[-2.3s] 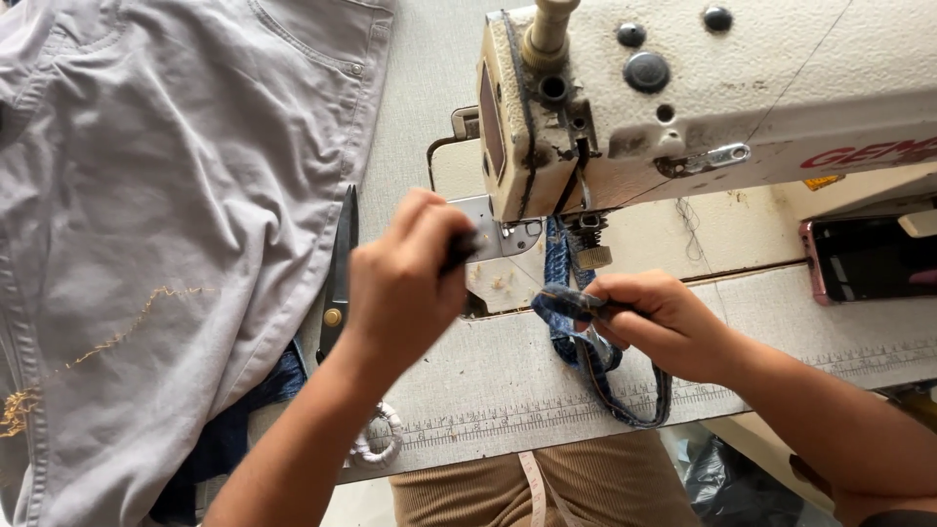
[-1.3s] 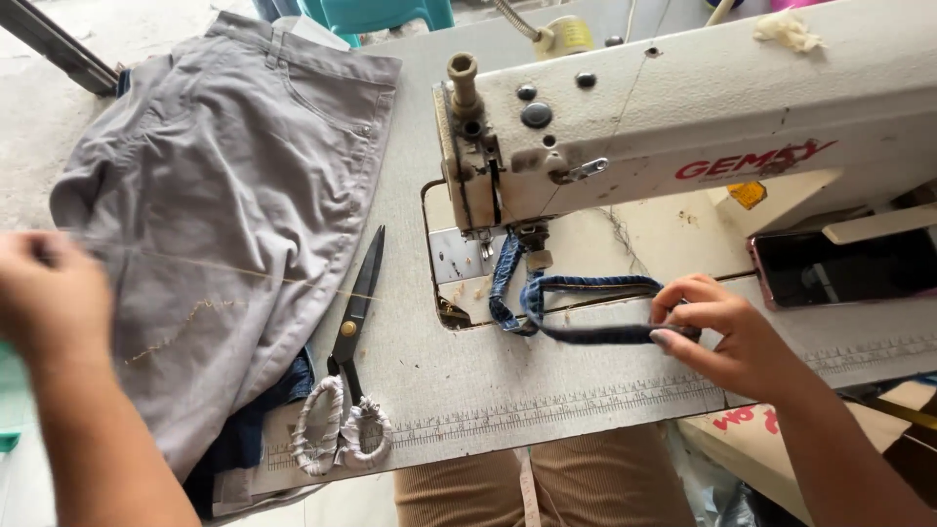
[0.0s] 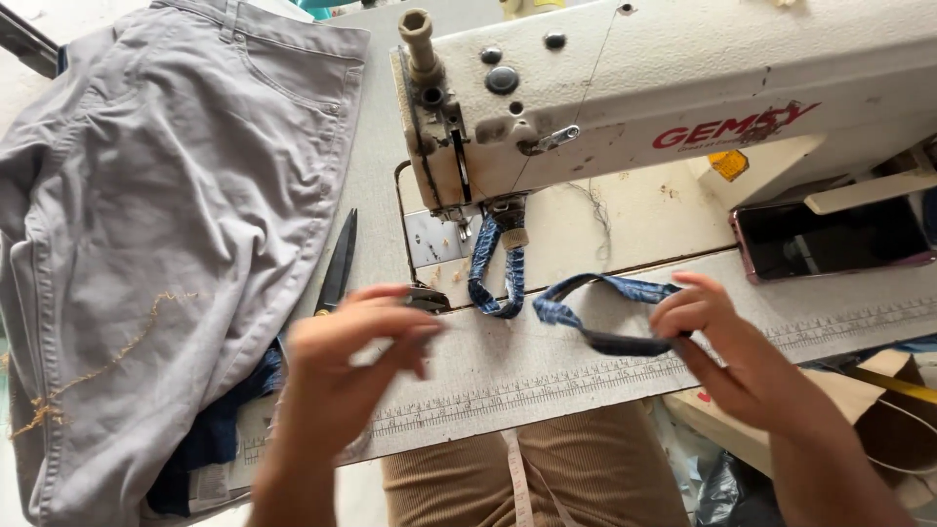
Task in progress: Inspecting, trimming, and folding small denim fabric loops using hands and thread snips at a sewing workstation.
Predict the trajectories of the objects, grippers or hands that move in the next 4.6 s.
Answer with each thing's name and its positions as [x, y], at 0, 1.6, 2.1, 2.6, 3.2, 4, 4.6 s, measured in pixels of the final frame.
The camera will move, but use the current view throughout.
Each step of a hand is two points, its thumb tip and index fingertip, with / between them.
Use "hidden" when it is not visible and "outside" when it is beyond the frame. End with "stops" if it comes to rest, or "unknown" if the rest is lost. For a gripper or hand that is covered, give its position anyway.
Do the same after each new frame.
blue denim fabric loop: [609, 315] [656, 304] [662, 348] [558, 352] [520, 332] [513, 334] [508, 334]
left hand: [427, 339]/[434, 326] [106, 321]/[93, 328] unknown
right hand: [676, 340]/[656, 341] [716, 258]/[706, 240] [644, 278]/[630, 309] [621, 344]/[592, 314] [569, 391]/[577, 390] [564, 393]/[560, 390] [557, 405]/[542, 396]

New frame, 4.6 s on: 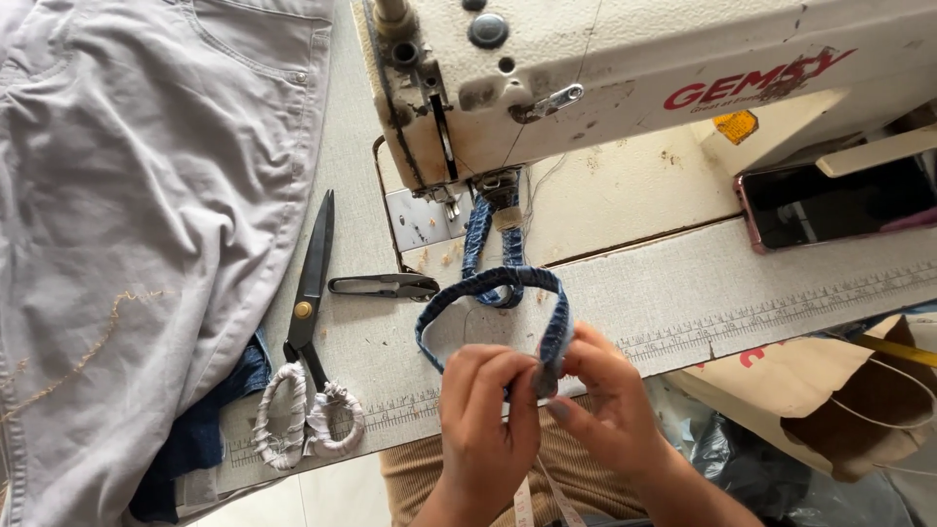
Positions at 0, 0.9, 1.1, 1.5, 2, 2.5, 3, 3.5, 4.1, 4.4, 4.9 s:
blue denim fabric loop: [498, 322] [503, 340] [511, 350] [522, 335] [533, 356] [556, 360] [551, 369] [553, 376] [562, 382] [570, 386] [692, 360]
left hand: [528, 368]/[530, 367] [538, 390]/[535, 391] [508, 382]/[512, 392] [536, 390]/[541, 385] [536, 404]/[531, 418] [553, 411]/[557, 401] [549, 414]/[541, 391] [508, 393]/[515, 399] [525, 391]/[535, 389] [524, 393]/[539, 392] [660, 379]/[648, 374]
right hand: [553, 396]/[537, 386] [558, 402]/[540, 384] [557, 411]/[548, 411] [556, 416]/[546, 411] [582, 396]/[573, 401] [562, 424]/[544, 407] [560, 426]/[543, 408] [563, 411]/[549, 411] [559, 418]/[548, 411] [576, 418]/[566, 414] [659, 405]/[635, 395]

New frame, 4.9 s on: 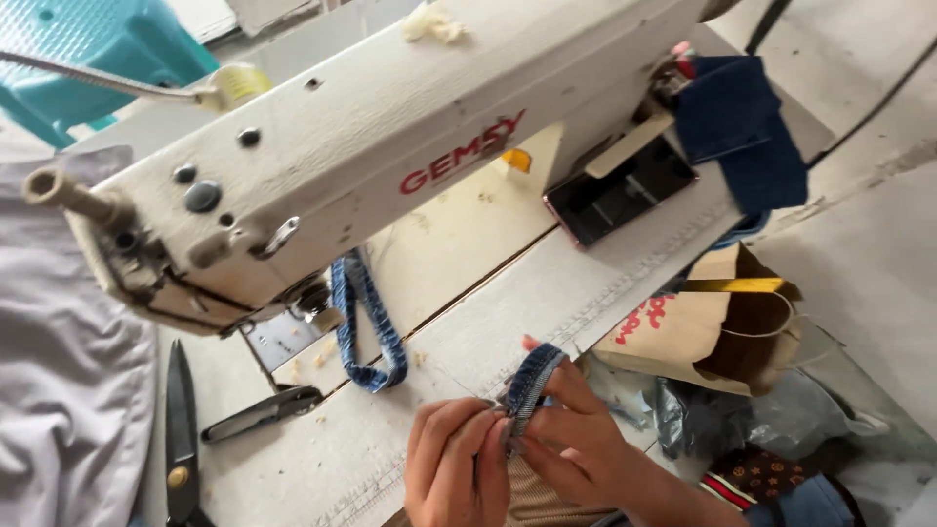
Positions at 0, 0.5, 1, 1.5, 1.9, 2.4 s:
blue denim fabric loop: [531, 384] [570, 356] [528, 365] [519, 365] [485, 373] [475, 364]
black thread snips: [262, 414] [262, 414] [262, 414] [262, 414] [262, 414] [293, 392]
left hand: [500, 418]/[497, 414] [531, 382]/[539, 388] [494, 413]/[495, 394] [490, 413]/[483, 415] [437, 395]/[429, 381] [287, 410]/[278, 388]
right hand: [522, 435]/[506, 432] [571, 393]/[567, 401] [522, 394]/[504, 388] [512, 395]/[501, 397] [485, 394]/[477, 388] [463, 386]/[453, 371]

